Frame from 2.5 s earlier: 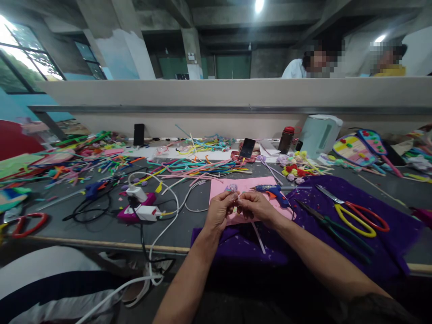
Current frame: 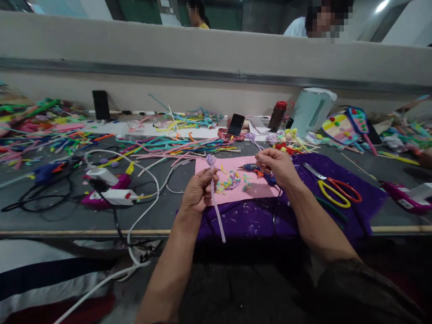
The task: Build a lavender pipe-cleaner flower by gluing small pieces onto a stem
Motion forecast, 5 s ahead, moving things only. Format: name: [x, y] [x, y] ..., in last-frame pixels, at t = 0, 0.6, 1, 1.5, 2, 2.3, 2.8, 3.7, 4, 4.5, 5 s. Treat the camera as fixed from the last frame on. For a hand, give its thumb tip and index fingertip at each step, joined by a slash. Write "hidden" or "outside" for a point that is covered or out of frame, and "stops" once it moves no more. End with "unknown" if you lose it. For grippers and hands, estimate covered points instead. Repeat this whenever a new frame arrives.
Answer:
lavender pipe-cleaner flower with stem: [215, 200] [204, 201] [202, 197] [199, 199] [204, 200] [203, 201] [203, 200] [204, 201] stops
left hand: [214, 173]/[217, 172] [203, 173]/[205, 172] [195, 170]/[197, 170] [192, 171]/[195, 171] [199, 173]/[201, 173] [198, 173]/[200, 173] [198, 173]/[201, 172] [200, 174]/[202, 173] stops
right hand: [259, 156]/[258, 159] [234, 180]/[229, 171] [228, 167]/[226, 170] [265, 148]/[261, 146] [234, 169]/[228, 170] [221, 177]/[217, 176] [225, 179]/[223, 179] [227, 187]/[224, 186] [219, 185]/[218, 185] [221, 181]/[220, 180] [228, 174]/[223, 173]

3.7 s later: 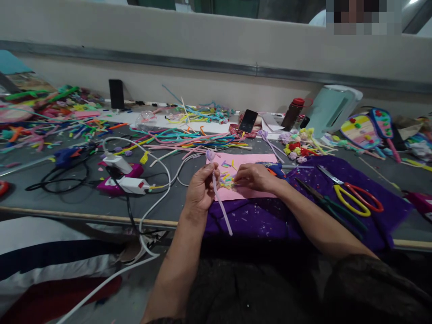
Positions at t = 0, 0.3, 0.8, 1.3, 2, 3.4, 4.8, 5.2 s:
lavender pipe-cleaner flower with stem: [217, 195] [218, 196] [219, 196] [219, 197] [225, 199] [229, 205] [229, 199] [228, 200]
blue hot glue gun: [274, 168] [274, 168] [274, 168] [274, 168] [274, 168] [274, 168] [271, 167] [279, 150]
left hand: [215, 167]/[216, 167] [215, 167]/[218, 167] [215, 168]/[217, 167] [218, 168]/[219, 168] [227, 170]/[227, 172] [233, 173]/[231, 181] [232, 172]/[231, 176] [233, 172]/[231, 177]
right hand: [239, 183]/[235, 182] [231, 180]/[229, 180] [233, 176]/[231, 176] [241, 170]/[236, 168] [239, 168]/[235, 166] [239, 171]/[240, 175] [276, 174]/[286, 178] [283, 159]/[281, 161]

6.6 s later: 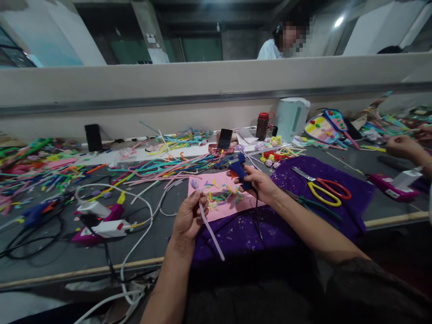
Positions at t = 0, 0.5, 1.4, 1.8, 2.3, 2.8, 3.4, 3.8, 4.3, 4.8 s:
blue hot glue gun: [235, 164] [236, 165] [228, 187] [229, 190] [228, 191] [229, 191] [230, 190] [230, 189] [235, 180] [246, 174]
right hand: [245, 180]/[236, 166] [243, 175]/[236, 168] [237, 203]/[232, 195] [238, 205]/[232, 197] [238, 207]/[229, 188] [239, 206]/[230, 198] [239, 204]/[234, 199] [239, 204]/[235, 201] [243, 192]/[239, 182] [250, 176]/[251, 178]

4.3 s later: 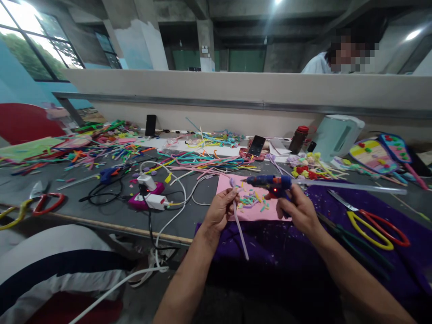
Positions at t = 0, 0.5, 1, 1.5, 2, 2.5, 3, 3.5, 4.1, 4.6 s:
lavender pipe-cleaner flower with stem: [237, 220] [238, 221] [238, 223] [240, 226] [233, 237] [227, 234] [223, 233] [223, 231] [241, 220] [245, 220]
left hand: [236, 191]/[237, 196] [241, 195]/[240, 197] [242, 194]/[241, 198] [243, 195]/[244, 201] [249, 203]/[252, 208] [252, 207]/[254, 213] [251, 206]/[254, 214] [251, 207]/[254, 214] [238, 192]/[242, 192] [239, 195]/[242, 191]
right hand: [279, 198]/[275, 187] [281, 185]/[281, 187] [281, 186]/[285, 188] [252, 198]/[249, 197] [266, 190]/[264, 192] [260, 197]/[259, 200] [258, 198]/[258, 201] [258, 198]/[257, 203] [243, 199]/[244, 205] [242, 200]/[244, 206]

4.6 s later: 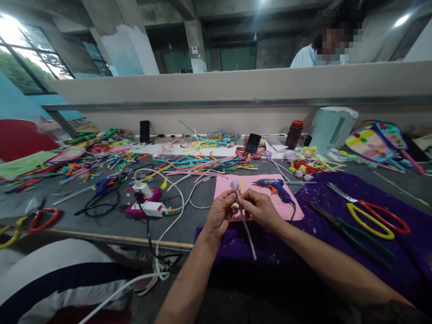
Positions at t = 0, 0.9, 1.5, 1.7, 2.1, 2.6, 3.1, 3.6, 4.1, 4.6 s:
lavender pipe-cleaner flower with stem: [244, 221] [247, 223] [247, 223] [246, 223] [246, 223] [252, 223] [246, 225] [233, 232] stops
left hand: [237, 196]/[239, 192] [236, 195]/[236, 193] [236, 194]/[236, 194] [237, 195]/[236, 193] [234, 192]/[237, 195] [233, 193]/[238, 195] [239, 195]/[240, 197] [241, 197]/[240, 205] [238, 194]/[243, 198] [243, 197]/[245, 204]
right hand: [240, 201]/[242, 207] [241, 201]/[243, 207] [240, 201]/[243, 207] [240, 201]/[244, 208] [241, 201]/[244, 207] [245, 196]/[248, 203] [240, 199]/[243, 207] [261, 181]/[260, 180] [245, 193]/[246, 200] [248, 196]/[250, 202]

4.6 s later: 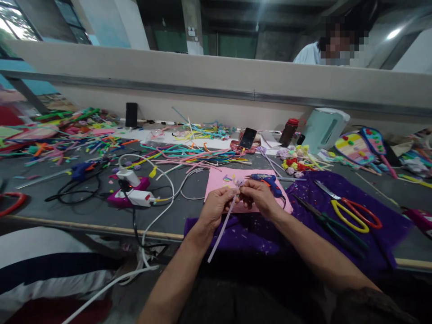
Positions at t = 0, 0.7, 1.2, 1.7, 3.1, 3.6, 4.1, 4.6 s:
lavender pipe-cleaner flower with stem: [225, 221] [218, 227] [220, 227] [220, 224] [238, 217] stops
left hand: [237, 190]/[238, 197] [245, 202]/[245, 210] [246, 202]/[243, 212] [245, 197]/[246, 204] [236, 190]/[234, 192] [237, 192]/[235, 193] [240, 194]/[237, 195] [240, 193]/[237, 197]
right hand: [242, 189]/[244, 195] [254, 207]/[241, 189] [251, 209]/[245, 199] [253, 191]/[248, 178] [238, 188]/[238, 189] [240, 185]/[241, 188] stops

